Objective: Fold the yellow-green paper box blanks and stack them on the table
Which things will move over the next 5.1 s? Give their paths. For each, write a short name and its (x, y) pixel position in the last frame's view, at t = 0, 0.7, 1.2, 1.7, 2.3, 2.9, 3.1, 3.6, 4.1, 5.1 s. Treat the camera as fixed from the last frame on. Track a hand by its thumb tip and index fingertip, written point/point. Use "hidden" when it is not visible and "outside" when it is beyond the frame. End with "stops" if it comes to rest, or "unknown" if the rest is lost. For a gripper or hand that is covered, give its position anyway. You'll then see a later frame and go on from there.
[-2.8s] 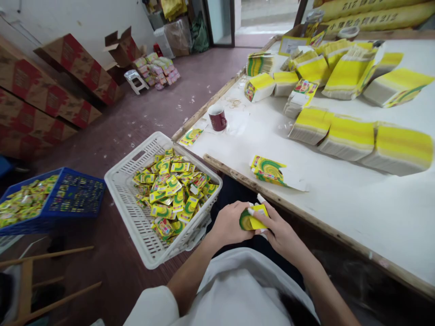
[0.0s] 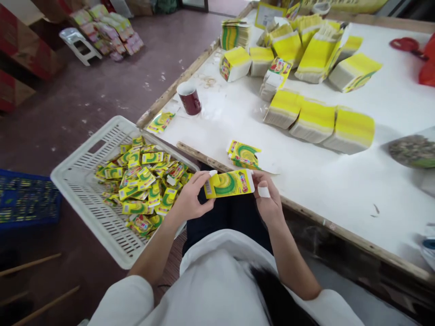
yellow-green paper box blank: (230, 184) (212, 200) (215, 206) (211, 204) hidden hidden hidden hidden hidden hidden
yellow-green paper box blank: (246, 155) (246, 155) (246, 155) (246, 155) (247, 154) (206, 193) (200, 195) (221, 191) (234, 196) (235, 201)
left hand: (213, 199)/(218, 174) (185, 194)/(211, 181) (189, 183)/(215, 184) (182, 177)/(211, 181) (179, 184)/(193, 181) (197, 197)/(213, 180) (184, 186)/(205, 184) (203, 186)/(211, 183) (236, 217)/(230, 188) (234, 216)/(230, 192)
right hand: (256, 182)/(245, 175) (231, 199)/(239, 188) (220, 198)/(224, 197) (221, 201)/(217, 194) (254, 165)/(257, 160) (222, 201)/(228, 194) (210, 215)/(216, 203) (239, 196)/(236, 197) (238, 203)/(250, 179) (237, 202)/(231, 184)

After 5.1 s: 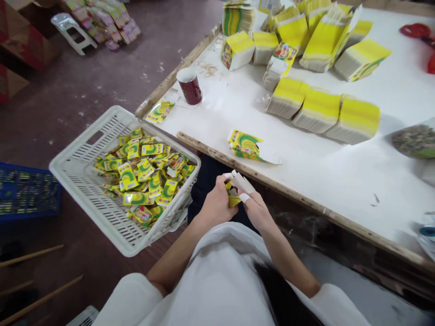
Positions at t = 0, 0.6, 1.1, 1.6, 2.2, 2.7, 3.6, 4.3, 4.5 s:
yellow-green paper box blank: (247, 146) (247, 146) (247, 146) (248, 144) (209, 181) (220, 180) (242, 196) (230, 193) (231, 194)
left hand: (234, 205)/(231, 181) (229, 198)/(226, 180) (229, 200)/(226, 175) (173, 164)/(183, 166) (203, 184)/(217, 166) unknown
right hand: (238, 190)/(232, 174) (236, 193)/(228, 183) (232, 197)/(231, 182) (257, 154)/(261, 148) (225, 188)/(231, 183) (227, 190)/(228, 185) (233, 191)/(233, 177) (240, 196)/(236, 176) (242, 200)/(231, 194)

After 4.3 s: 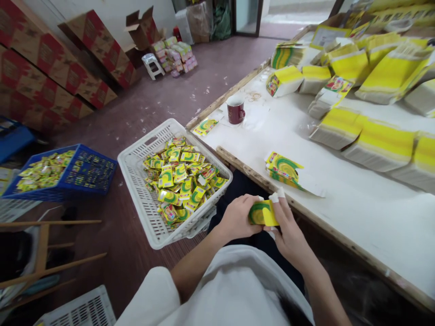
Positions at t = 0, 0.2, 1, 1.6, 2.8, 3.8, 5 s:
yellow-green paper box blank: (286, 171) (286, 171) (286, 171) (288, 165) (262, 197) (264, 215) hidden
left hand: (264, 227)/(263, 203) (265, 231)/(264, 205) (223, 182)/(229, 184) (233, 186)/(234, 188) (246, 193)/(247, 184) (269, 229)/(265, 197) (217, 178)/(214, 176)
right hand: (272, 220)/(272, 198) (274, 225)/(263, 214) (299, 201)/(297, 197) (292, 179)/(298, 175) (280, 209)/(276, 208) (270, 220)/(265, 199) (296, 178)/(302, 174)

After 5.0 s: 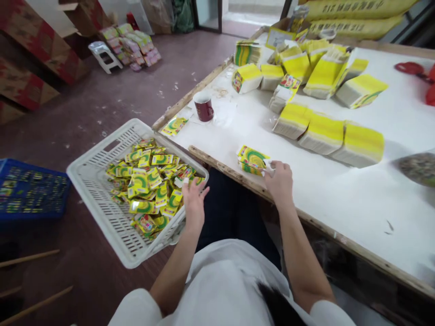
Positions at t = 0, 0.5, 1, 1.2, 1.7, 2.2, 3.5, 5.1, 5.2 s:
yellow-green paper box blank: (255, 159) (259, 160) (214, 197) (231, 197) (242, 206) (252, 211) (236, 206) hidden hidden
left hand: (191, 180)/(189, 178) (226, 208)/(219, 182) (208, 194)/(224, 187) (227, 196)/(227, 187) (248, 233)/(241, 193) (255, 230)/(252, 200) (237, 222)/(233, 197) unknown
right hand: (265, 170)/(269, 165) (262, 174)/(270, 171) (223, 215)/(228, 203) (242, 203)/(243, 201) (251, 213)/(241, 212) (248, 207)/(243, 193) (254, 213)/(243, 207) (261, 171)/(265, 167) (260, 170)/(267, 164)

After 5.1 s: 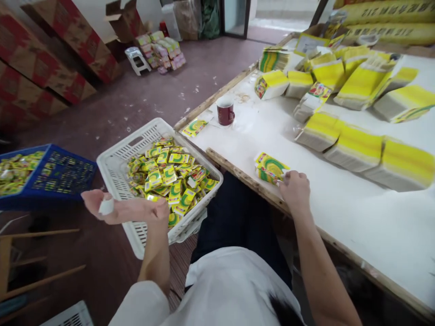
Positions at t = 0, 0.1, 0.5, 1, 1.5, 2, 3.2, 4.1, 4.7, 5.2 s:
yellow-green paper box blank: (273, 168) (274, 169) (272, 168) (238, 189) (234, 190) (254, 194) (261, 213) (265, 196) hidden hidden
yellow-green paper box blank: hidden hidden hidden (276, 171) (276, 171) (276, 171) (276, 171) (276, 171) (275, 167) (243, 191)
right hand: (279, 180)/(285, 176) (280, 180)/(287, 174) (278, 179)/(283, 175) (261, 201)/(261, 198) (245, 218)/(244, 206) (279, 208)/(272, 210) (254, 215)/(255, 192) (267, 209)/(268, 193) (283, 181)/(286, 176) (255, 209)/(259, 205)

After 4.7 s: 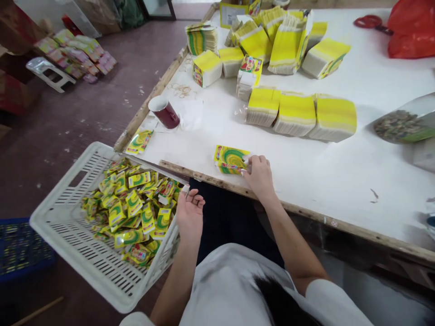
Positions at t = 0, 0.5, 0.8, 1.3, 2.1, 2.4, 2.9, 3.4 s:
yellow-green paper box blank: (232, 159) (197, 208) (203, 200) (220, 202) (227, 207) (222, 207) (135, 203) hidden
left hand: (180, 191)/(187, 189) (177, 212)/(205, 195) (199, 207)/(205, 194) (226, 233)/(211, 189) (230, 215)/(221, 191) (226, 219)/(219, 196) (145, 216)/(159, 192) (197, 196)/(202, 190)
right hand: (244, 170)/(245, 165) (218, 219)/(221, 212) (221, 212)/(218, 202) (234, 210)/(225, 214) (235, 208)/(222, 192) (233, 214)/(220, 207) (238, 183)/(241, 170) (243, 173)/(246, 167)

